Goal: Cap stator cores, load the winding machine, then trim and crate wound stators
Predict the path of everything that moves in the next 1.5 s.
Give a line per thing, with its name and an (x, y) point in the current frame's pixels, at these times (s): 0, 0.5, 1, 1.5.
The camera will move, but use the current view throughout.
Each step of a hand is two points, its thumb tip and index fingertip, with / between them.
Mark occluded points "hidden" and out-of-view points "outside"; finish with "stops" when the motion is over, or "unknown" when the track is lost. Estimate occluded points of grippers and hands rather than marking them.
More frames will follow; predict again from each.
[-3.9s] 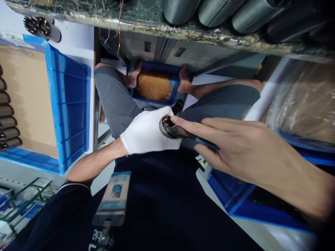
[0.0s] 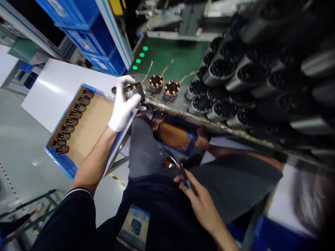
copper-wound stator: (135, 93) (162, 158) (164, 150) (176, 156)
blue-handled wire cutters: (185, 176) (189, 172) (185, 162) (191, 150)
left hand: (143, 92)/(138, 84) (181, 168)/(174, 148) (176, 154)/(174, 143) (173, 167)/(170, 145)
right hand: (181, 181)/(176, 165) (181, 179)/(177, 156) (177, 163)/(173, 154) (175, 166)/(180, 154)

